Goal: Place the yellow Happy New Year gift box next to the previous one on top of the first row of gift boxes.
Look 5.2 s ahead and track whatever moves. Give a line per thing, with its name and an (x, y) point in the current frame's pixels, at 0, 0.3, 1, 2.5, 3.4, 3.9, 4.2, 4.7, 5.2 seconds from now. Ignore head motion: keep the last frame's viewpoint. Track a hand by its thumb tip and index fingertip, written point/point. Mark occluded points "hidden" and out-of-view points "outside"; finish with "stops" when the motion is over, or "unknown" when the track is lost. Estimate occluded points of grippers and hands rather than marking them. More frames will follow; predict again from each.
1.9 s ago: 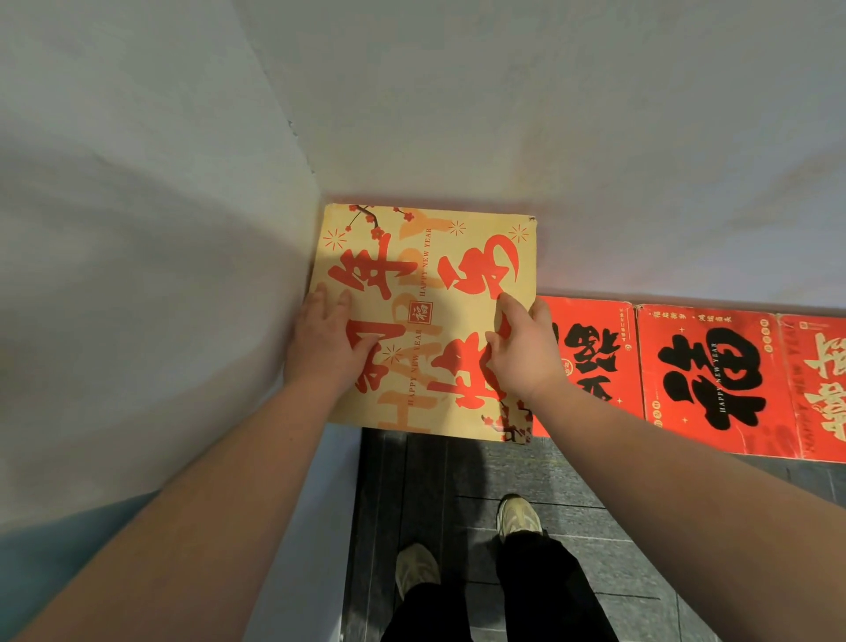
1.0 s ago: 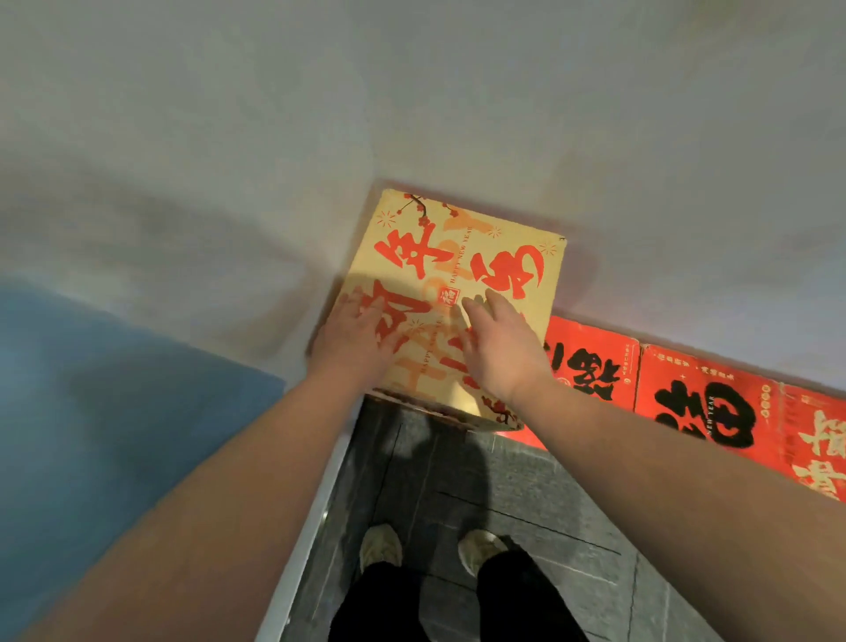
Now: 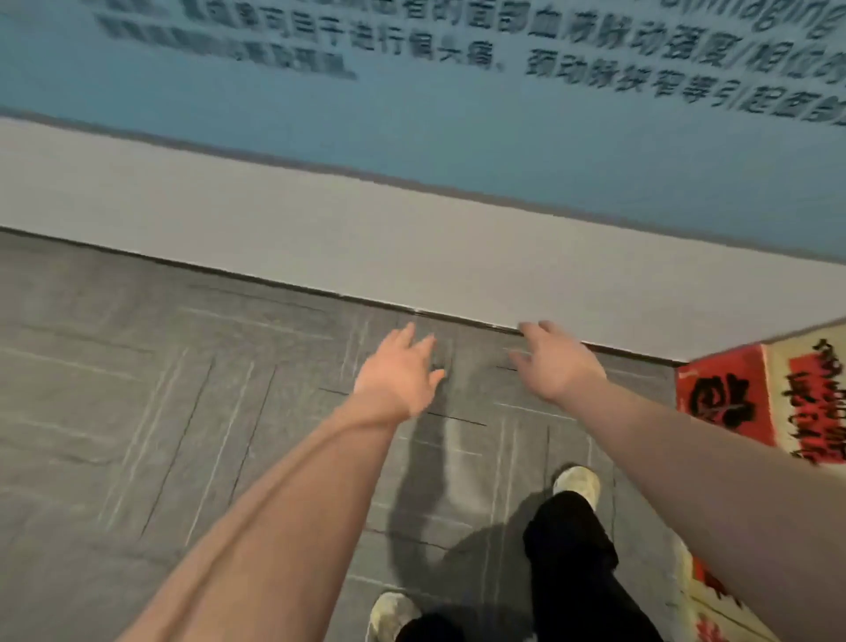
left hand: (442, 364)/(428, 331) (130, 483)/(120, 450) outside outside outside outside outside outside unknown
right hand: (515, 350)/(523, 337) (216, 428)/(234, 397) outside outside outside outside outside outside unknown

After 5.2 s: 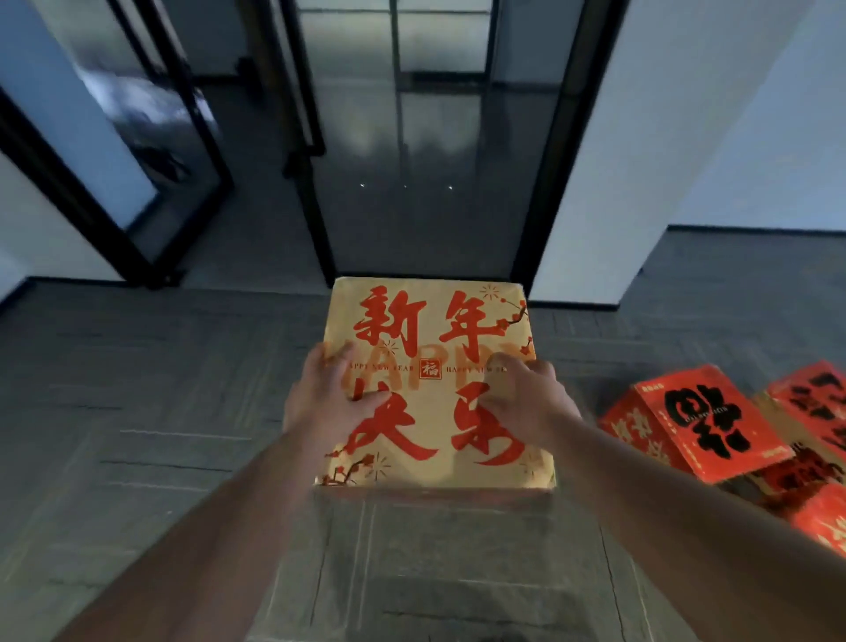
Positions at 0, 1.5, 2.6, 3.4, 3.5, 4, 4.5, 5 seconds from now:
yellow Happy New Year gift box: (431, 376) outside hidden hidden hidden outside outside outside
left hand: (392, 389)/(351, 335) outside unknown
right hand: (478, 392)/(489, 353) outside unknown

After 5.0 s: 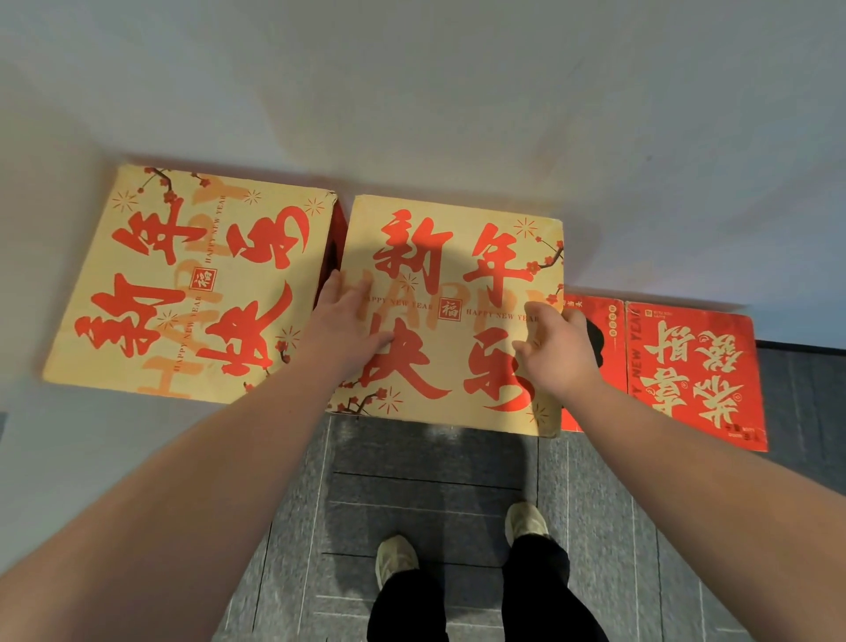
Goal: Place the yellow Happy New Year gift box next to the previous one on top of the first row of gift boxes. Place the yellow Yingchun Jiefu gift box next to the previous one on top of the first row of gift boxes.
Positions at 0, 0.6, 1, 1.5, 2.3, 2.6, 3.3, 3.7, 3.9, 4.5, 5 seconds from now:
yellow Happy New Year gift box: (449, 311) (438, 307) (428, 305) (420, 329) (420, 329) (420, 329) hidden hidden hidden hidden hidden
left hand: (393, 325)/(362, 265) (381, 324)/(350, 264) (368, 320)/(333, 271) (371, 316)/(345, 297) (287, 630)/(132, 479) unknown
right hand: (519, 338)/(531, 299) (504, 332)/(518, 295) (493, 332)/(507, 295) (502, 337)/(505, 304) (509, 456)/(460, 311) unknown

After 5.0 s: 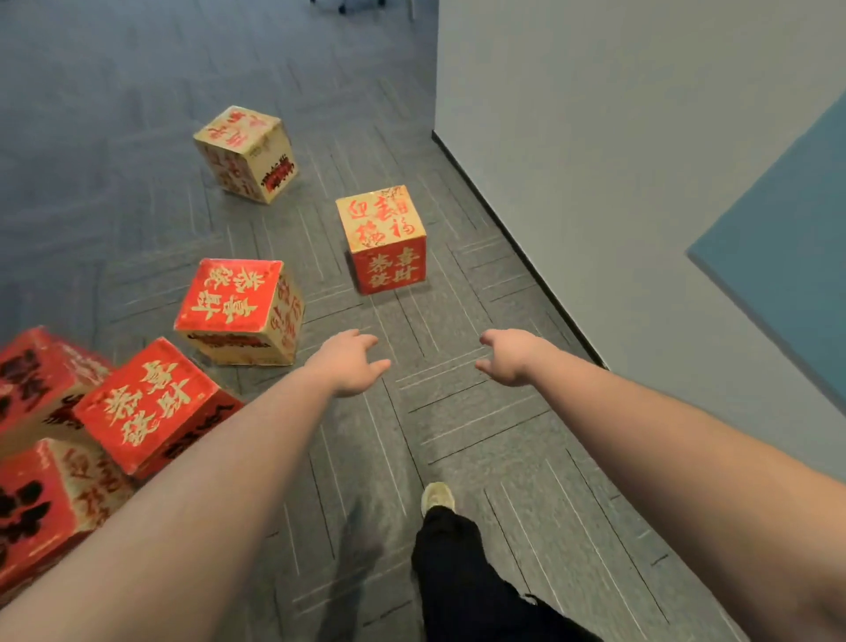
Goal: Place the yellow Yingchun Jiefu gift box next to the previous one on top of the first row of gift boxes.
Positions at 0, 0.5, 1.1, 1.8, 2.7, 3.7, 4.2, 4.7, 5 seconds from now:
yellow Yingchun Jiefu gift box: (383, 237) (383, 237) (383, 237) (383, 237) (388, 238) (496, 143) (628, 197) outside outside
left hand: (390, 359)/(373, 334) (339, 195)/(327, 189) (345, 153)/(336, 147) (367, 205)/(351, 192) (373, 223)/(360, 211) (459, 90)/(472, 69) (601, 103)/(642, 81) outside outside
right hand: (474, 362)/(483, 338) (395, 196)/(403, 187) (379, 156)/(389, 152) (390, 206)/(398, 194) (401, 217)/(414, 209) (497, 111)/(530, 115) (633, 162)/(693, 188) outside outside

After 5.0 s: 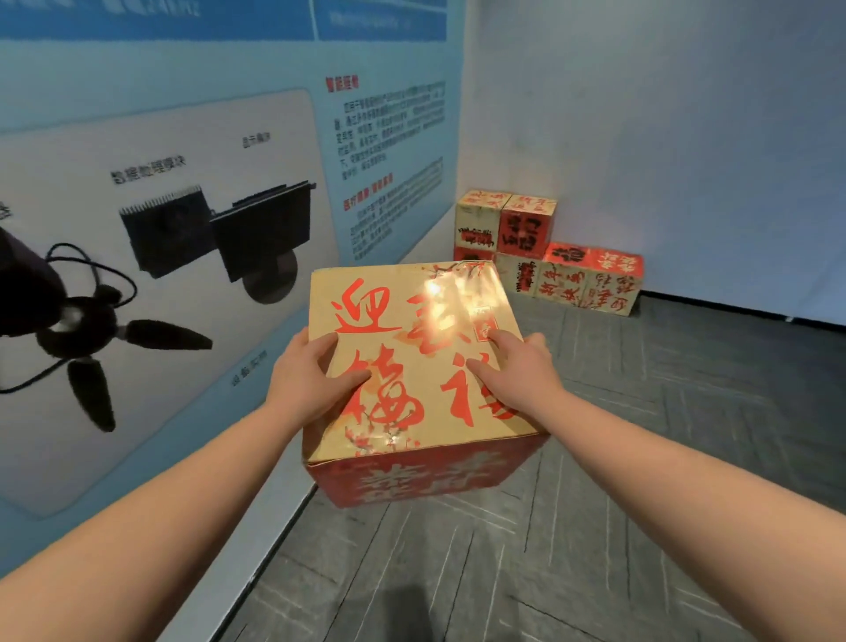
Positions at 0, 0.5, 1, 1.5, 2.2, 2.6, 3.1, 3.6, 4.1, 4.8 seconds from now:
yellow Yingchun Jiefu gift box: (418, 377) (507, 262) (538, 207) (579, 178) (614, 164) (631, 164) (629, 180) (609, 206) (599, 222) (595, 226)
left hand: (377, 361)/(339, 327) (477, 239)/(460, 219) (517, 186)/(504, 173) (561, 155)/(553, 146) (603, 143)/(594, 138) (619, 144)/(613, 141) (621, 160)/(613, 159) (602, 188)/(594, 186) (592, 204)/(584, 204) (588, 208)/(581, 205)
right hand: (470, 357)/(493, 328) (546, 247)/(572, 238) (569, 194)/(586, 190) (604, 162)/(623, 161) (638, 150)/(651, 150) (651, 149)/(664, 150) (650, 165)/(658, 167) (629, 195)/(634, 197) (619, 209)/(624, 210) (614, 214)/(620, 214)

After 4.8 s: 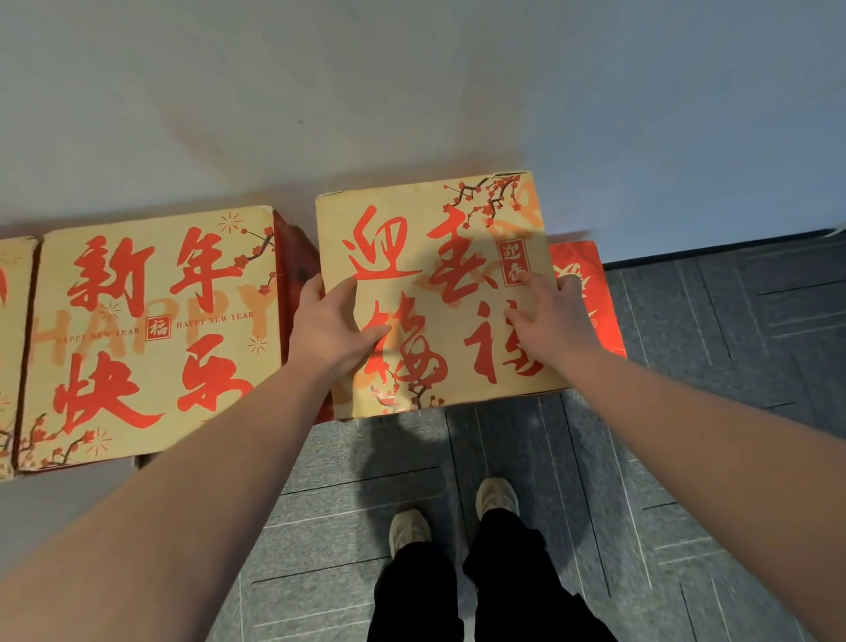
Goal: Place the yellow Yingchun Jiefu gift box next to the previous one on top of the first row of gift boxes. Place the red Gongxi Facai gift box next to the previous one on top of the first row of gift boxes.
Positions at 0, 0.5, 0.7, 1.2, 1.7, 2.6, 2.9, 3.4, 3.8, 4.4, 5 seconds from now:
yellow Yingchun Jiefu gift box: (436, 294) (419, 297) (410, 299) (401, 298) (403, 298) (417, 337) (417, 337) hidden hidden hidden hidden
left hand: (392, 315)/(350, 271) (369, 321)/(325, 273) (361, 325)/(319, 287) (344, 327)/(305, 291) (346, 331)/(308, 286) unknown
right hand: (508, 302)/(522, 266) (486, 305)/(500, 270) (477, 305)/(493, 272) (463, 307)/(479, 273) (462, 309)/(474, 276) unknown

